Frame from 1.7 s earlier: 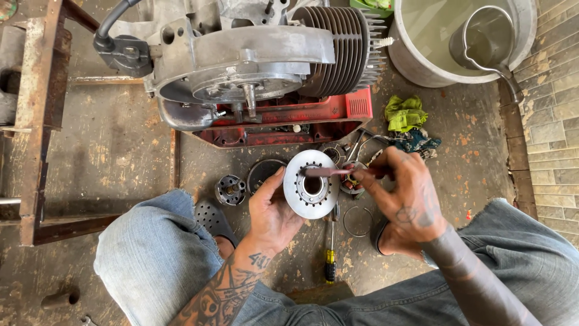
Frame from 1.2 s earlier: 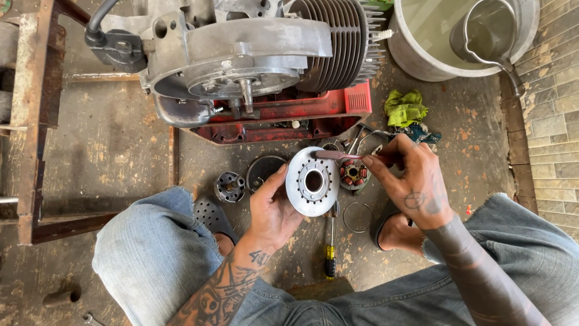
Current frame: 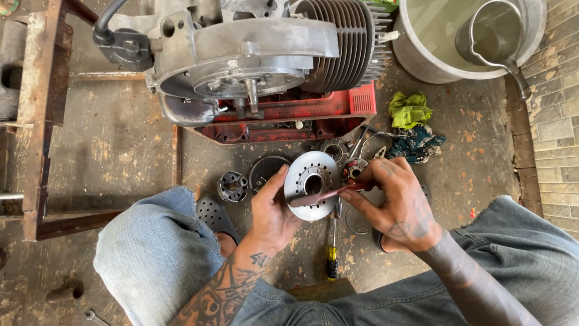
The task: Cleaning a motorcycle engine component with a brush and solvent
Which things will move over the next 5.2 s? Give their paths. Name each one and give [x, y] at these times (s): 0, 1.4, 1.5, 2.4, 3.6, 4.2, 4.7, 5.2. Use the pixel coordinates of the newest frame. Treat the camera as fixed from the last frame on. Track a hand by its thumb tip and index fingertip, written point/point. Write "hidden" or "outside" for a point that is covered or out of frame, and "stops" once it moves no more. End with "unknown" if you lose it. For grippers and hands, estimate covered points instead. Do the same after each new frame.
silver clutch disc with gear hub: [312, 186] [311, 187] [313, 187] [310, 186] [285, 174] stops
red-handled small brush: [337, 192] [341, 181] [328, 199] [339, 184] [350, 172] [343, 186] [351, 181] [347, 186]
left hand: [283, 172]/[307, 165] [281, 170]/[303, 168] [282, 171]/[302, 168] [277, 171]/[296, 167] [251, 155]/[270, 151] [248, 154]/[267, 153] stops
right hand: [343, 192]/[362, 184] [348, 186]/[364, 179] [337, 200]/[354, 190] [346, 185]/[363, 178] [354, 181]/[371, 175] [352, 187]/[370, 180] [358, 186]/[378, 177] [356, 186]/[377, 175]

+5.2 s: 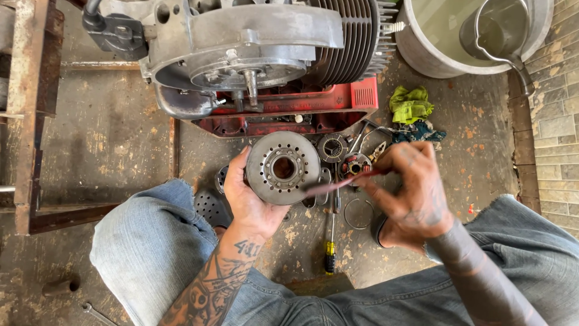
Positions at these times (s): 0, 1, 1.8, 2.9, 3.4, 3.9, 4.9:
silver clutch disc with gear hub: [283, 168] [281, 167] [281, 167] [297, 181] [302, 183] [309, 190] [322, 203]
red-handled small brush: [348, 181] [342, 187] [357, 168] [362, 169] [358, 173] [362, 167] [355, 182]
left hand: [246, 149]/[266, 148] [245, 149]/[265, 148] [244, 149]/[265, 149] [262, 158]/[284, 157] [269, 162]/[292, 159] [285, 163]/[308, 158] [305, 177]/[331, 171]
right hand: [358, 182]/[379, 171] [352, 187]/[371, 179] [362, 175]/[381, 167] [368, 176]/[388, 167] [367, 174]/[388, 167] [369, 170]/[390, 162] [367, 178]/[388, 171]

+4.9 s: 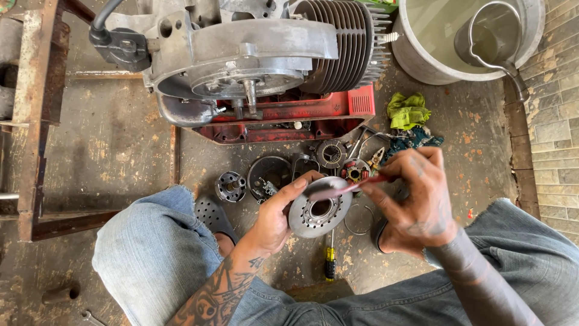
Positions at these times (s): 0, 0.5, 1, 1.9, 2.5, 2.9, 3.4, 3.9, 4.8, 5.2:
silver clutch disc with gear hub: [320, 207] [326, 208] [326, 202] [310, 183] [301, 179] [295, 176] [291, 173] [288, 171] [293, 181] [307, 188]
red-handled small brush: [353, 187] [355, 185] [348, 193] [338, 203] [340, 195] [341, 200] [346, 190] [350, 184] [338, 200] [339, 196]
left hand: [303, 182]/[328, 176] [305, 185]/[331, 177] [304, 183]/[327, 172] [278, 159]/[302, 164] [268, 161]/[290, 157] [260, 159]/[284, 153] [253, 154]/[278, 151] [249, 153]/[275, 149] [258, 156]/[280, 156] [276, 158]/[301, 164]
right hand: [364, 183]/[385, 176] [362, 191]/[384, 181] [357, 194]/[377, 185] [346, 204]/[364, 192] [348, 198]/[369, 186] [348, 200]/[369, 189] [354, 195]/[374, 184] [358, 190]/[378, 179] [351, 196]/[369, 185] [347, 195]/[366, 184]

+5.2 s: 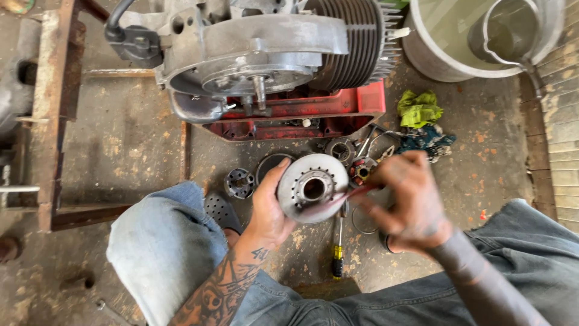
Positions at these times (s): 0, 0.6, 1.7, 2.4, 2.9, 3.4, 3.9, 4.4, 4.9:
silver clutch disc with gear hub: [312, 188] [320, 196] [323, 194] [318, 189] [305, 179] [303, 179] [307, 182] [315, 186] [318, 187]
red-handled small brush: [345, 197] [346, 195] [350, 187] [364, 170] [335, 208] [348, 186] [366, 170] [340, 197] [350, 175]
left hand: [282, 159]/[306, 165] [297, 169]/[320, 169] [298, 166]/[319, 167] [291, 161]/[315, 166] [271, 153]/[294, 155] [270, 155]/[292, 157] [274, 157]/[293, 159] [287, 158]/[303, 164] [298, 159]/[317, 163]
right hand: [353, 197]/[371, 185] [353, 194]/[373, 184] [358, 190]/[377, 180] [368, 176]/[386, 171] [345, 204]/[363, 194] [360, 187]/[376, 181] [371, 179]/[386, 173] [346, 196]/[366, 189] [355, 179]/[373, 169]

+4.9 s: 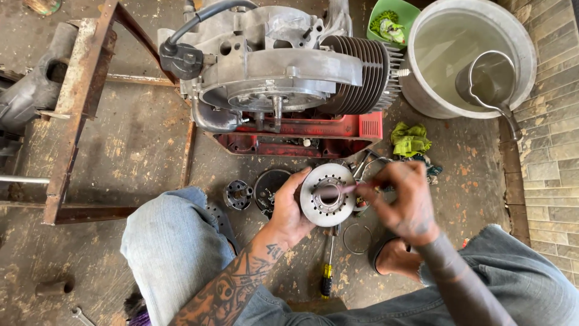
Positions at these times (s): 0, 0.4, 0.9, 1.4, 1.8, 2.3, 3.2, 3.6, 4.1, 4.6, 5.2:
silver clutch disc with gear hub: [327, 195] [330, 189] [329, 192] [332, 197] [335, 204] [334, 203] [329, 198] [329, 199] [326, 195] [320, 190] [320, 190]
red-handled small brush: [355, 187] [365, 173] [355, 184] [354, 188] [368, 177] [353, 204] [370, 178] [374, 177] [353, 201] [358, 191] [347, 207]
left hand: [311, 167]/[327, 173] [306, 168]/[325, 169] [312, 167]/[333, 169] [311, 175]/[323, 178] [312, 180]/[328, 182] [313, 183]/[326, 182] [306, 175]/[322, 176] [302, 176]/[320, 177] [303, 167]/[324, 172] [294, 167]/[313, 170] [296, 160]/[314, 167]
right hand: [360, 191]/[376, 184] [368, 181]/[383, 178] [358, 191]/[375, 184] [363, 190]/[379, 184] [372, 186]/[391, 180] [361, 203]/[377, 196] [373, 187]/[392, 180] [377, 185]/[393, 182] [360, 203]/[377, 196] [367, 193]/[382, 187] [358, 204]/[372, 197]

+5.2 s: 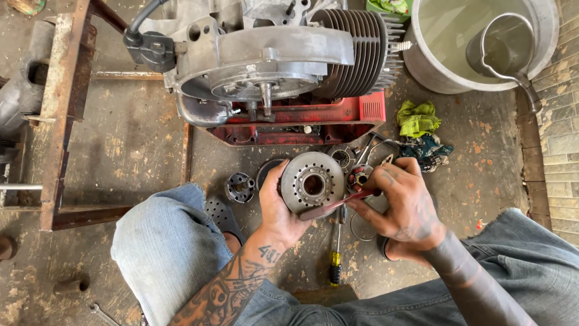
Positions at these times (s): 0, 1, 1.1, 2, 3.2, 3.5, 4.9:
silver clutch disc with gear hub: [312, 185] [320, 196] [323, 197] [355, 175] [315, 186] [378, 207] [300, 230]
red-handled small brush: [342, 202] [353, 185] [364, 174] [401, 158] [400, 169] [426, 181] [372, 178]
left hand: [284, 156]/[305, 161] [293, 174]/[313, 174] [295, 179]/[314, 172] [321, 188]/[346, 194] [285, 164]/[318, 122] [386, 225]/[389, 116] [315, 280]/[325, 146]
right hand: [352, 198]/[368, 189] [361, 186]/[381, 180] [369, 176]/[387, 173] [388, 174]/[386, 178] [411, 176]/[421, 165] [424, 188]/[443, 178] [372, 193]/[366, 180]

